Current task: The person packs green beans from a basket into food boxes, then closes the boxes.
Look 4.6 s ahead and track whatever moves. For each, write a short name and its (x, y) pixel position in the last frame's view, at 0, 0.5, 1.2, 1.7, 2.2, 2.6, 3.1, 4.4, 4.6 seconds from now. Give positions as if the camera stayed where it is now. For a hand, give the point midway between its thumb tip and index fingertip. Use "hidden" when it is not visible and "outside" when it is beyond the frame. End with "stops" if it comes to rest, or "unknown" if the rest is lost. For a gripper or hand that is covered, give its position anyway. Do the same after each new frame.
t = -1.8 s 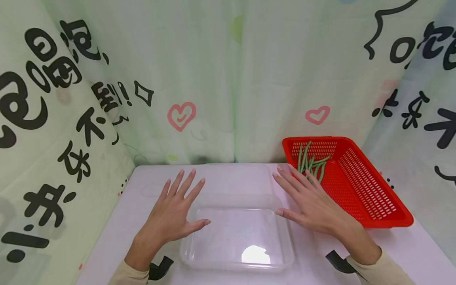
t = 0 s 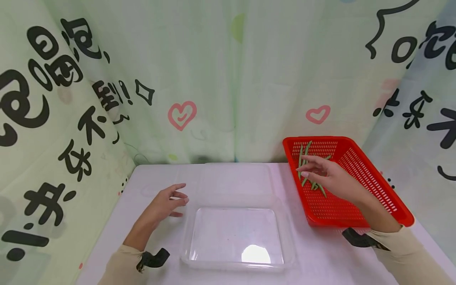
green bean: (322, 175) (322, 175) (322, 175) (322, 175) (322, 175) (322, 173) (325, 173) (322, 166) (322, 165)
left hand: (194, 191) (198, 199) stops
right hand: (306, 166) (314, 156) (320, 155) (325, 161) (329, 163) (328, 165) (331, 163) (325, 156) (325, 155)

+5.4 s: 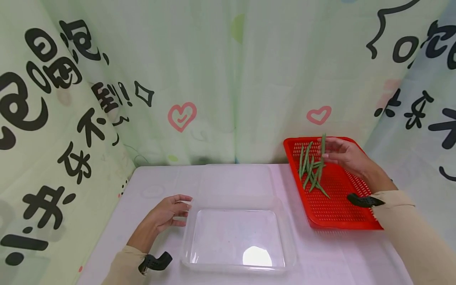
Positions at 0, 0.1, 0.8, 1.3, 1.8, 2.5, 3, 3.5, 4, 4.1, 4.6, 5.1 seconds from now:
green bean: (322, 158) (322, 157) (312, 154) (300, 161) (285, 173) (263, 202) (253, 224) (247, 254) stops
right hand: (325, 148) (325, 147) (315, 144) (303, 151) (286, 165) (262, 196) (249, 219) (246, 225) (259, 193) (263, 185) (284, 162) (299, 152)

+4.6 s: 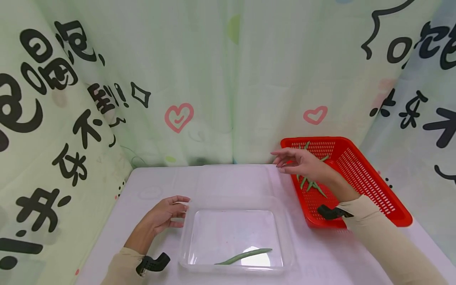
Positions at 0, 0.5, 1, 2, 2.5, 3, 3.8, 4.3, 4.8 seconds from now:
green bean: (306, 148) (306, 148) (306, 148) (306, 148) (302, 156) (304, 157) (308, 153) (312, 154) (313, 156)
right hand: (281, 162) (296, 152) (306, 150) (312, 155) (309, 155) (311, 152) (313, 147) (317, 147) (318, 147)

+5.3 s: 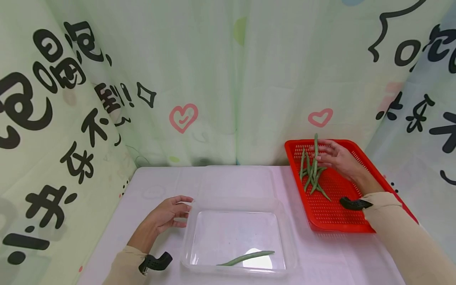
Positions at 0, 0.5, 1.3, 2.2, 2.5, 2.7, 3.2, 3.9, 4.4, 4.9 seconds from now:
green bean: (316, 158) (313, 159) (298, 162) (274, 186) (267, 201) (263, 210) (248, 259) stops
right hand: (321, 149) (318, 148) (301, 151) (274, 178) (267, 194) (263, 204) (255, 223) (263, 205) (281, 175) (295, 161)

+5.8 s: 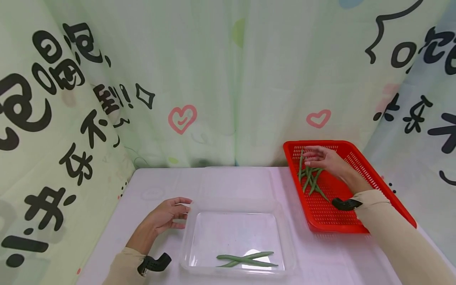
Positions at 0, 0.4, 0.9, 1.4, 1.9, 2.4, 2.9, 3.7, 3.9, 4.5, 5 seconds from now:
right hand: (309, 155) (311, 157) (308, 159) (305, 159) (304, 160) (306, 156) (308, 154) (309, 151) (309, 150) (307, 149) (301, 151)

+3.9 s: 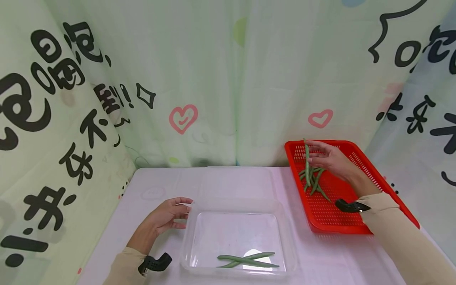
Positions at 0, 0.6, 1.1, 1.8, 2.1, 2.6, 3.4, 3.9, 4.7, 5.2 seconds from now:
green bean: (307, 164) (305, 162) (300, 163) (283, 176) (278, 186) (268, 208) (252, 249) stops
right hand: (311, 150) (309, 149) (302, 151) (284, 166) (278, 175) (265, 198) (255, 221) (263, 211) (282, 173) (295, 161)

